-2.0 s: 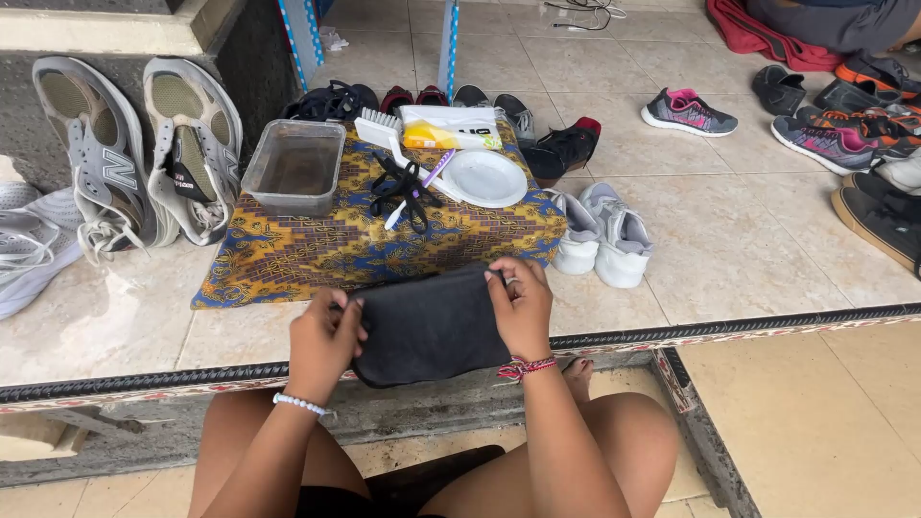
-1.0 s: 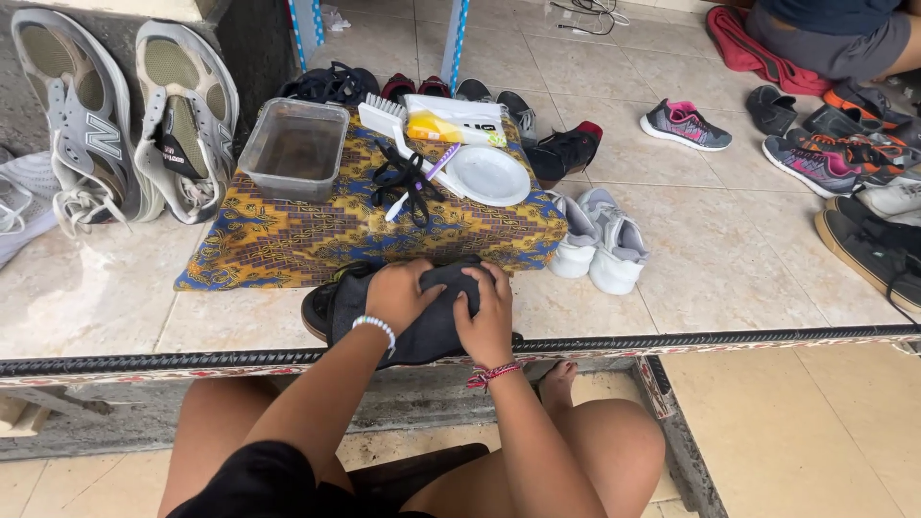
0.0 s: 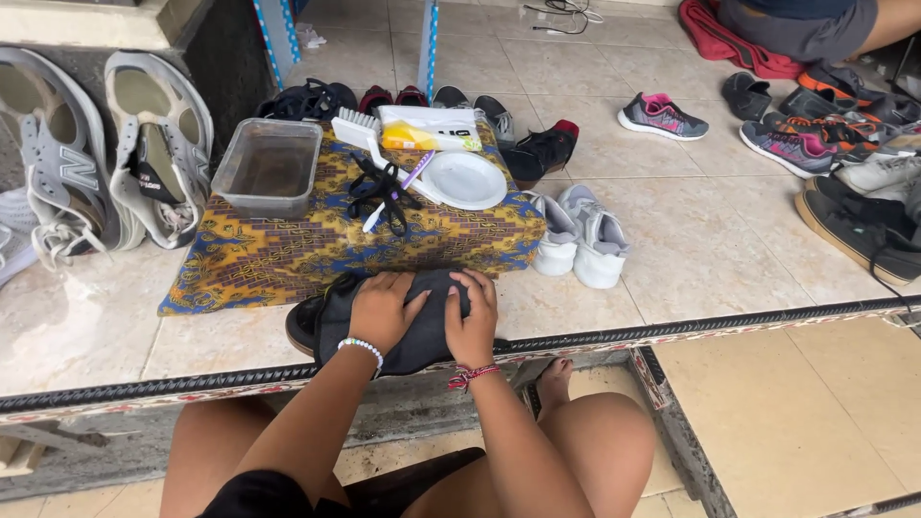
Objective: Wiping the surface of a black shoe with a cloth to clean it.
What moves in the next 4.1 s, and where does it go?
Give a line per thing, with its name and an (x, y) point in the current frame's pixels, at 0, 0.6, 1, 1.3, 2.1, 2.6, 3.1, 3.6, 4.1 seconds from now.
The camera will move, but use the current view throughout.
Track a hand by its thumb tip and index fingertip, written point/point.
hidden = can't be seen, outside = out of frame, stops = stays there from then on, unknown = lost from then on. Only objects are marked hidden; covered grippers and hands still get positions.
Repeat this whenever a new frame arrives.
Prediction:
dark grey cloth: (420, 328) (466, 322) (441, 326) (436, 321) (431, 325) (431, 324) (438, 321) stops
black shoe with brown sole: (311, 322) (332, 318) stops
left hand: (425, 292)/(411, 276) (459, 291)/(456, 262) (436, 313)/(430, 277) (432, 348)/(432, 281) (431, 350)/(431, 284) (433, 352)/(428, 277) stops
right hand: (457, 289)/(453, 276) (516, 274)/(505, 265) (444, 290)/(468, 276) (458, 290)/(452, 266) (457, 298)/(436, 278) (456, 301)/(436, 279) (452, 293)/(464, 276) (441, 291)/(461, 282) (478, 269)/(476, 280)

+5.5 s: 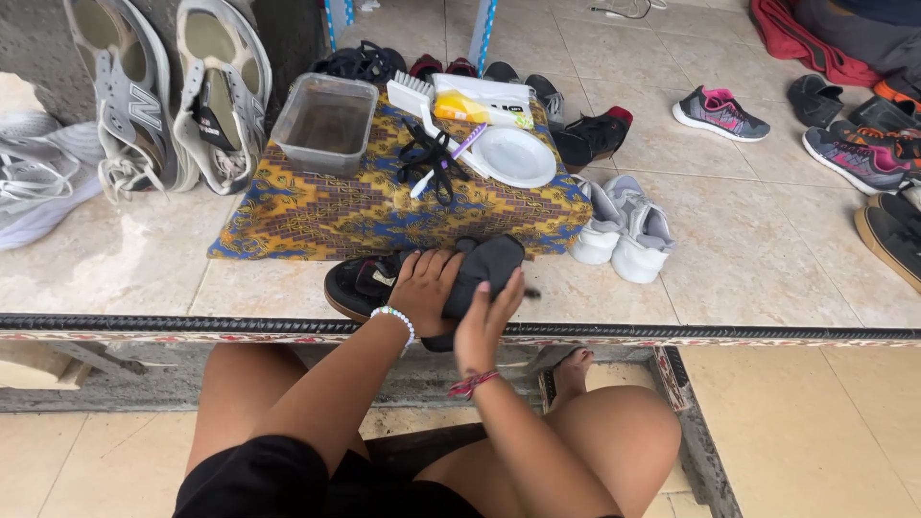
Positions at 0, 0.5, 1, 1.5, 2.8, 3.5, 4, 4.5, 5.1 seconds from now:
right hand: (490, 282)/(519, 267) (522, 264)/(520, 261) (531, 266)/(517, 263) (520, 259)/(513, 255) (517, 263)/(510, 256) (496, 277)/(517, 260) (511, 263)/(515, 257) (519, 263)/(515, 261) (519, 257)/(497, 253)

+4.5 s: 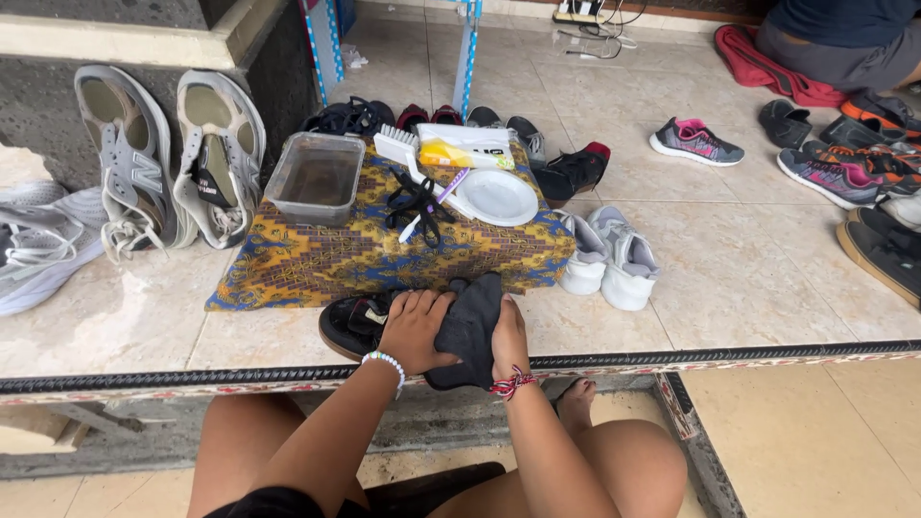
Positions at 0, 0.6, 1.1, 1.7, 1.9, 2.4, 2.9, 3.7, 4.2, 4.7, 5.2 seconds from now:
dark grey cloth: (469, 331) (469, 332) (471, 329) (471, 329) (467, 331) (467, 330) (468, 329) (467, 327) (466, 328) (449, 330) (447, 331)
black shoe with brown sole: (357, 322) (359, 327) (361, 322) (360, 322) (360, 321) (357, 322) (359, 321) (354, 324) (355, 325) (382, 323) (372, 345)
left hand: (456, 357)/(453, 297) (456, 359)/(454, 300) (457, 357)/(454, 300) (456, 358)/(453, 299) (456, 356)/(452, 298) (457, 357)/(451, 297) (457, 357)/(451, 296) (459, 356)/(452, 297) (457, 357)/(452, 298) (404, 316)/(374, 294) (392, 300)/(395, 294)
right hand: (510, 297)/(507, 294) (509, 291)/(488, 288) (509, 297)/(496, 295) (512, 296)/(491, 301) (505, 294)/(503, 290) (508, 296)/(506, 293) (507, 294)/(502, 286) (497, 301)/(510, 290) (492, 299)/(508, 288) (489, 298)/(506, 281) (496, 298)/(506, 280)

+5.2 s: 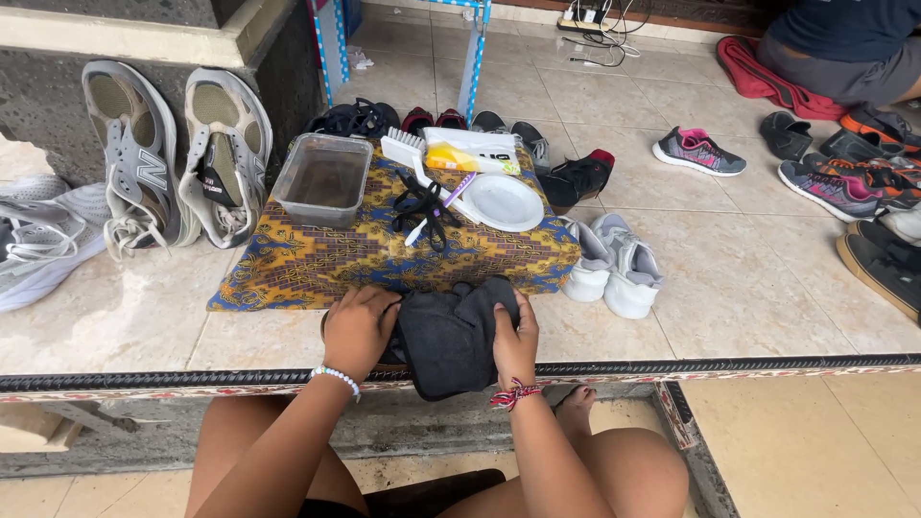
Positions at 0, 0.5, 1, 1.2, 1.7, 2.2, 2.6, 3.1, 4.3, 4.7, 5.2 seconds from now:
dark grey cloth: (450, 338) (436, 312) (411, 333) (412, 328) (421, 312) (432, 321) stops
black shoe with brown sole: (386, 345) (386, 345) (386, 345) (386, 345) (386, 345) (389, 365) (373, 361) (391, 366) (391, 340) (397, 356) (401, 352)
left hand: (396, 306)/(398, 300) (350, 266)/(354, 260) (333, 308)/(299, 284) (359, 301)/(353, 286) (355, 279)/(352, 260) (409, 320)/(397, 296) (413, 321)/(397, 296) (404, 309)/(397, 296) (414, 307)/(415, 291) (409, 314)/(416, 299) (415, 324)/(423, 303)
right hand: (500, 306)/(510, 288) (540, 293)/(536, 281) (497, 298)/(496, 292) (481, 308)/(495, 291) (508, 292)/(504, 279) (471, 314)/(506, 288) (489, 316)/(487, 300) (477, 304)/(490, 294) (476, 305)/(484, 293) (481, 307)/(486, 295) (457, 318)/(453, 303)

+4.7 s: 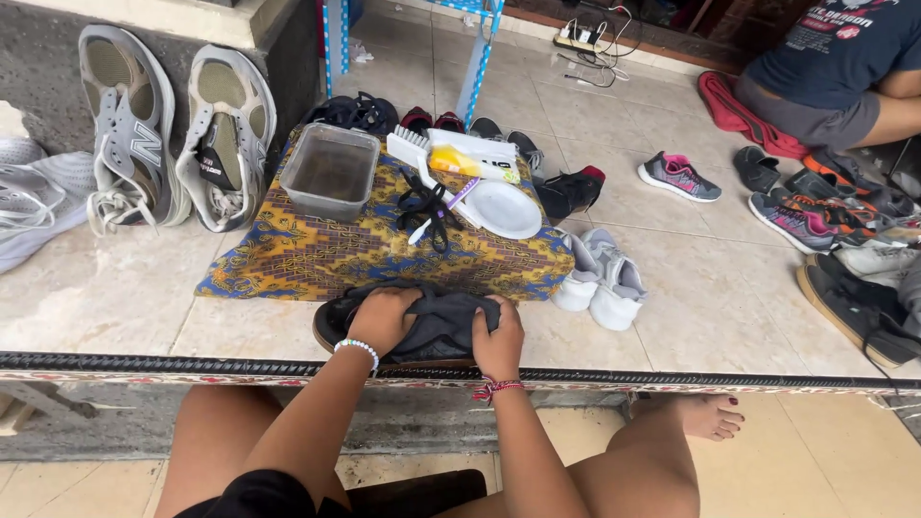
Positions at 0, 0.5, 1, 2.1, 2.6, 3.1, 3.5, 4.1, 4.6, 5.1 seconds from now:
black shoe with brown sole: (407, 350) (408, 346) (413, 352) (422, 343) stops
left hand: (410, 310)/(418, 295) (415, 320)/(423, 300) (417, 318)/(418, 295) (424, 313)/(427, 293) (423, 321)/(422, 299) (425, 319)/(424, 296) (428, 318)/(422, 293) (416, 319)/(417, 308) stops
right hand: (483, 308)/(487, 297) (455, 318)/(451, 303) (440, 320)/(443, 301) (460, 323)/(457, 295) (451, 325)/(460, 307) (454, 325)/(460, 309) (461, 320)/(455, 307) (458, 326)/(455, 314) (452, 326)/(458, 313) (444, 326)/(456, 308)

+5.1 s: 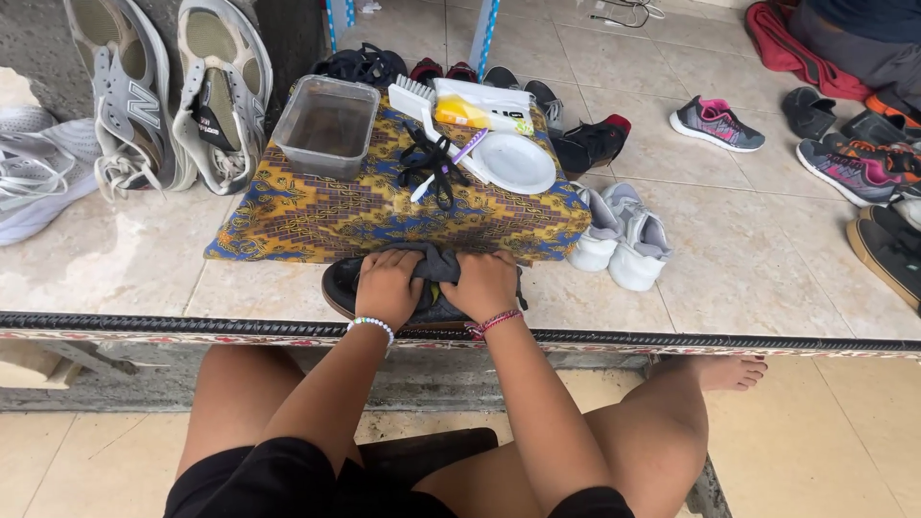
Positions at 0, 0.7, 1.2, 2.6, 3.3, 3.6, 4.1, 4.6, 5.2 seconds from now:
dark grey cloth: (437, 266) (422, 251) (410, 274) (417, 293) stops
black shoe with brown sole: (424, 299) (416, 307) (407, 312) (329, 275) stops
left hand: (417, 277)/(417, 257) (400, 259)/(413, 204) (385, 278)/(370, 203) (406, 271)/(392, 250) (411, 271)/(389, 254) (410, 273)/(389, 255) (410, 275)/(389, 256) (409, 272)/(391, 254) (408, 267)/(390, 254)
right hand: (446, 286)/(459, 267) (448, 266)/(455, 241) (437, 273)/(439, 234) (447, 276)/(451, 256) (429, 268)/(455, 263) (440, 273)/(442, 256) (439, 274)/(443, 256) (431, 272)/(460, 262) (405, 261)/(454, 272)

